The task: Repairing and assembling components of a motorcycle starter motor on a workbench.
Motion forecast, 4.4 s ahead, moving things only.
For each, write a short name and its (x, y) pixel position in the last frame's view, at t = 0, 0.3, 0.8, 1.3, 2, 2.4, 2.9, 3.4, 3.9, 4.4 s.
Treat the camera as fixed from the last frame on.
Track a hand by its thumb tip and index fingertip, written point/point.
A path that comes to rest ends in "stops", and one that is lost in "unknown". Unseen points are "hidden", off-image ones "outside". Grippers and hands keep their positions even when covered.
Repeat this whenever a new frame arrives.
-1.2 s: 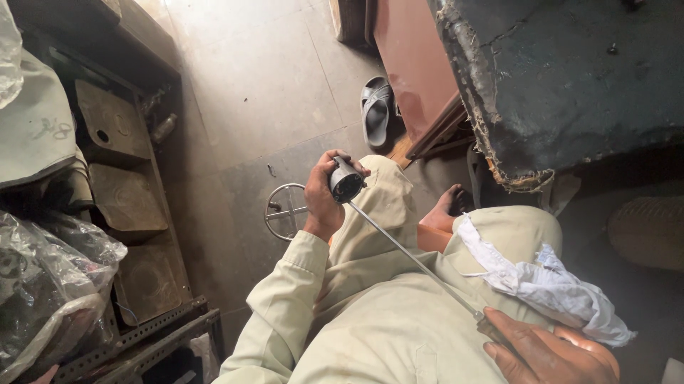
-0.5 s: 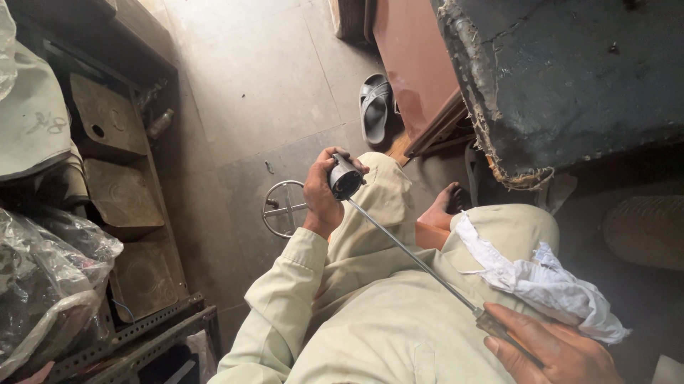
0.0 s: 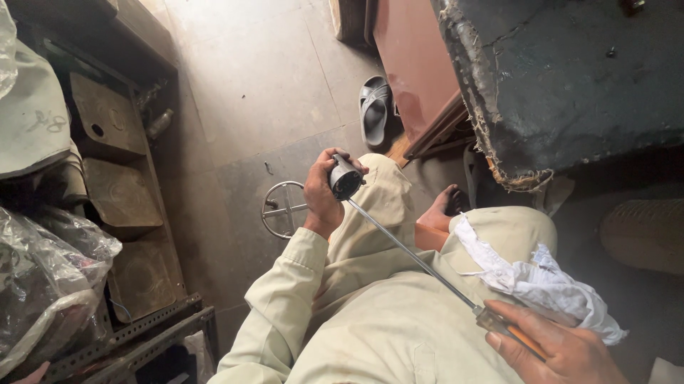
black cylindrical starter motor housing: (344, 178) (340, 182) (340, 186) (348, 185) (349, 186) (352, 187) (350, 191) (341, 193) (350, 191) (378, 203)
long orange-handled screwdriver: (449, 286) (444, 286) (467, 265) (469, 261) (471, 255) (472, 257) (480, 268) (538, 97) (537, 51) (520, 30)
left hand: (328, 161)/(345, 156) (324, 164)/(339, 159) (324, 166)/(344, 166) (332, 162)/(350, 164) (337, 162)/(354, 166) (341, 164)/(357, 168) (340, 168)/(355, 169) (326, 164)/(348, 168) (338, 169)/(356, 169) (366, 178)/(385, 174)
right hand: (497, 348)/(491, 315) (495, 343)/(486, 316) (520, 332)/(514, 298) (514, 323)/(515, 286) (531, 320)/(514, 275) (531, 319)/(513, 278) (538, 344)/(538, 302) (558, 162)/(580, 132) (520, 144)/(532, 131) (395, 208)/(393, 189)

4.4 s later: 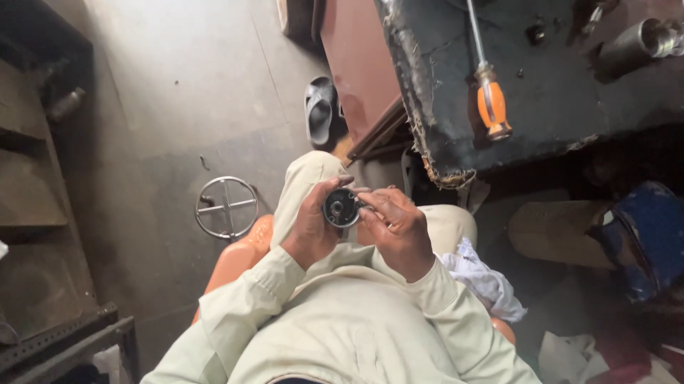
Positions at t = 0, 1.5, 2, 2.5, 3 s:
black cylindrical starter motor housing: (342, 207) (352, 225) stops
left hand: (333, 182)/(349, 180) (337, 183)/(363, 211) (342, 186)/(368, 205) (339, 182)/(369, 207) (334, 183)/(367, 195)
right hand: (363, 213)/(363, 194) (374, 235)/(371, 221) (351, 235)/(351, 225) (361, 223)/(346, 213) (360, 241)/(355, 228)

